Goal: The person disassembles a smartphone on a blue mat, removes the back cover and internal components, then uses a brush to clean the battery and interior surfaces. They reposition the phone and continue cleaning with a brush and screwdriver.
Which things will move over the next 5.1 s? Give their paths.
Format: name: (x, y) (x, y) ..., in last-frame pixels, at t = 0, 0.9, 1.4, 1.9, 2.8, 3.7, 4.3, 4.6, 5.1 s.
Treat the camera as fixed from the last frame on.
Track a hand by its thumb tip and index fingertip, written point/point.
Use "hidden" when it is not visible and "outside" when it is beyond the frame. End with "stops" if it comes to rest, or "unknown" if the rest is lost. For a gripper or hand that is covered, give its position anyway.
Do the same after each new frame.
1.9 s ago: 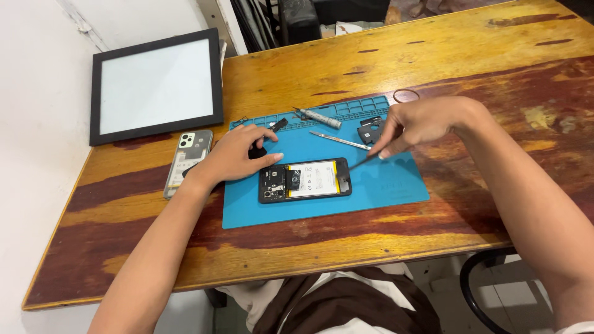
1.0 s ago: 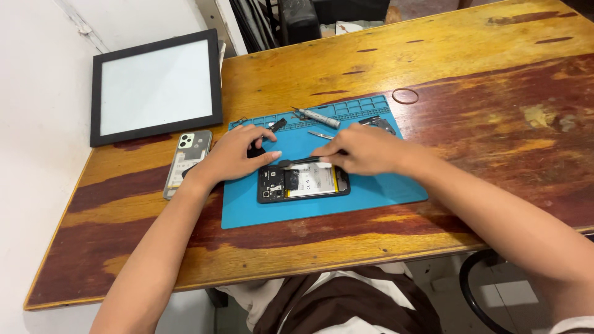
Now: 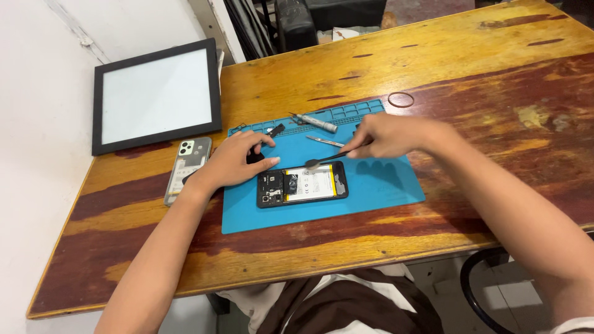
small black cleaning brush: (335, 156) (364, 164) (363, 170) (314, 189) (358, 154) (305, 165) (294, 180) (293, 184) (287, 179)
left hand: (276, 163)/(271, 148) (275, 165)/(271, 149) (277, 165)/(272, 150) (276, 165)/(271, 149) (277, 165)/(272, 149) (276, 164)/(271, 148) (275, 162)/(271, 149) (276, 164)/(271, 149) (267, 156)/(273, 147)
right hand: (350, 160)/(341, 156) (386, 162)/(380, 165) (382, 168)/(375, 170) (329, 190)/(315, 187) (379, 156)/(373, 155) (323, 169)/(323, 167) (318, 182)/(288, 175) (318, 185)/(286, 181) (310, 184)/(283, 177)

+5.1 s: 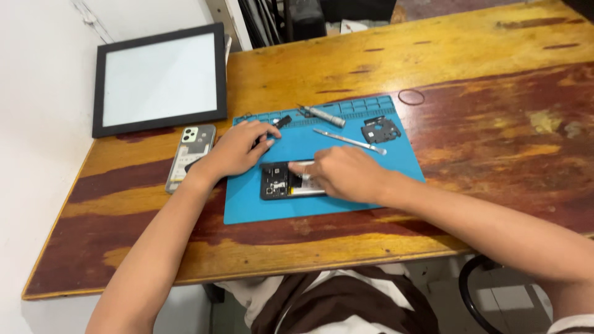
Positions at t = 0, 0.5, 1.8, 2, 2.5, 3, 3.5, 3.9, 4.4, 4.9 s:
small black cleaning brush: (293, 170) (299, 160) (291, 172) (296, 169) (296, 166) (309, 175) (315, 172) (300, 185) (308, 167) (321, 169)
left hand: (273, 145)/(279, 137) (279, 151)/(277, 138) (279, 151)/(277, 140) (279, 152)/(278, 139) (280, 152)/(278, 139) stops
right hand: (316, 176)/(289, 168) (329, 166)/(302, 159) (314, 181)/(288, 174) (320, 175)/(293, 167) (323, 178)/(296, 165) (336, 180)/(305, 174) (339, 173)/(311, 170) (320, 188)/(293, 184) (340, 168)/(309, 166) (333, 173)/(309, 170)

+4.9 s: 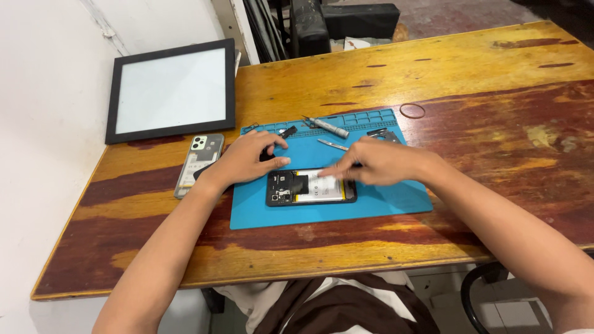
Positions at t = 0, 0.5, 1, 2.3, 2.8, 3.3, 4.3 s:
small black cleaning brush: (326, 176) (331, 169) (333, 170) (353, 181) (361, 186) stops
left hand: (288, 163)/(284, 150) (297, 176)/(295, 170) (300, 209)/(306, 170) (291, 214)/(303, 173) (283, 222)/(297, 177) (283, 216)/(291, 179) (276, 220)/(294, 178)
right hand: (338, 180)/(314, 176) (346, 173)/(328, 166) (350, 174)/(335, 167) (373, 183)/(355, 179) (379, 188)/(362, 185) (389, 184)/(371, 182) (382, 184)/(368, 182)

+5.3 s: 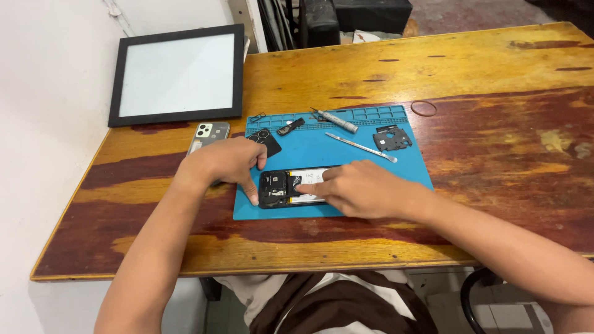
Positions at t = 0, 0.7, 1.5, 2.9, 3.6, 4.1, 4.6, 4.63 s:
small black cleaning brush: (301, 192) (312, 186) (310, 194) (313, 183) (307, 188) (302, 186) (310, 178) (313, 173)
left hand: (250, 206)/(255, 169) (261, 210)/(269, 167) stops
right hand: (333, 199)/(301, 191) (344, 188)/(310, 182) (348, 190)/(312, 191) (339, 188)/(312, 185) (332, 190)/(309, 187) (327, 189)/(307, 184) (336, 182)/(309, 178) (339, 178)/(313, 173)

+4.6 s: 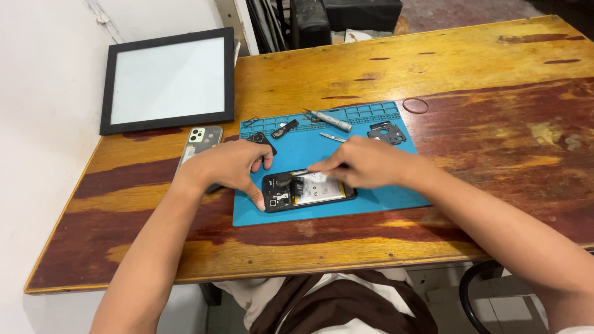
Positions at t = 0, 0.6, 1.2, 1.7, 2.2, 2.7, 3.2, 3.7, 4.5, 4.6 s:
small black cleaning brush: (309, 173) (346, 157) (360, 156) (349, 160) (340, 164) (374, 184) (375, 182) (328, 192) (360, 164) (356, 160)
right hand: (335, 176)/(309, 173) (358, 161)/(340, 157) (375, 160)/(359, 155) (366, 165)/(349, 158) (357, 168)/(341, 162) (399, 181)/(383, 179) (397, 178)/(383, 176) (347, 196)/(329, 190) (374, 168)/(358, 163) (369, 166)/(353, 160)

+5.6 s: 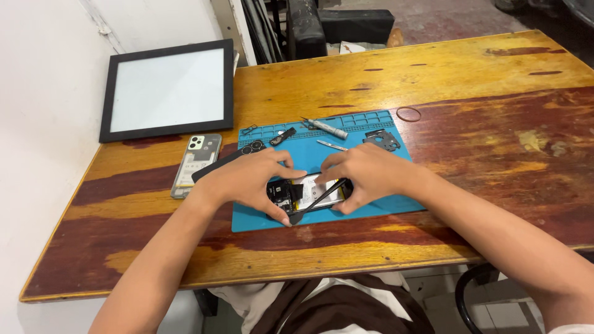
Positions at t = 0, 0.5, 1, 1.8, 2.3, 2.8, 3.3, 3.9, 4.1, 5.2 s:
small black cleaning brush: (321, 198) (317, 199) (314, 183) (312, 162) (313, 156) (318, 153) (333, 153) (364, 162) (371, 161) (337, 166)
black smartphone with back cover removed: (309, 193) (308, 186) (308, 176) (316, 183) stops
left hand: (283, 227)/(303, 177) (277, 221)/(301, 170) (294, 192)/(284, 193) (303, 193)/(302, 165) (301, 194)/(301, 169) (300, 197)/(304, 166) (299, 199)/(302, 165) (294, 217)/(306, 167) stops
right hand: (341, 209)/(321, 184) (342, 197)/(326, 180) (341, 177)/(326, 165) (330, 164)/(331, 161) (328, 166)/(329, 163) (333, 168)/(343, 167) (342, 158)/(351, 156) (373, 157)/(387, 163) (383, 156)/(399, 159) (348, 167)/(368, 167)

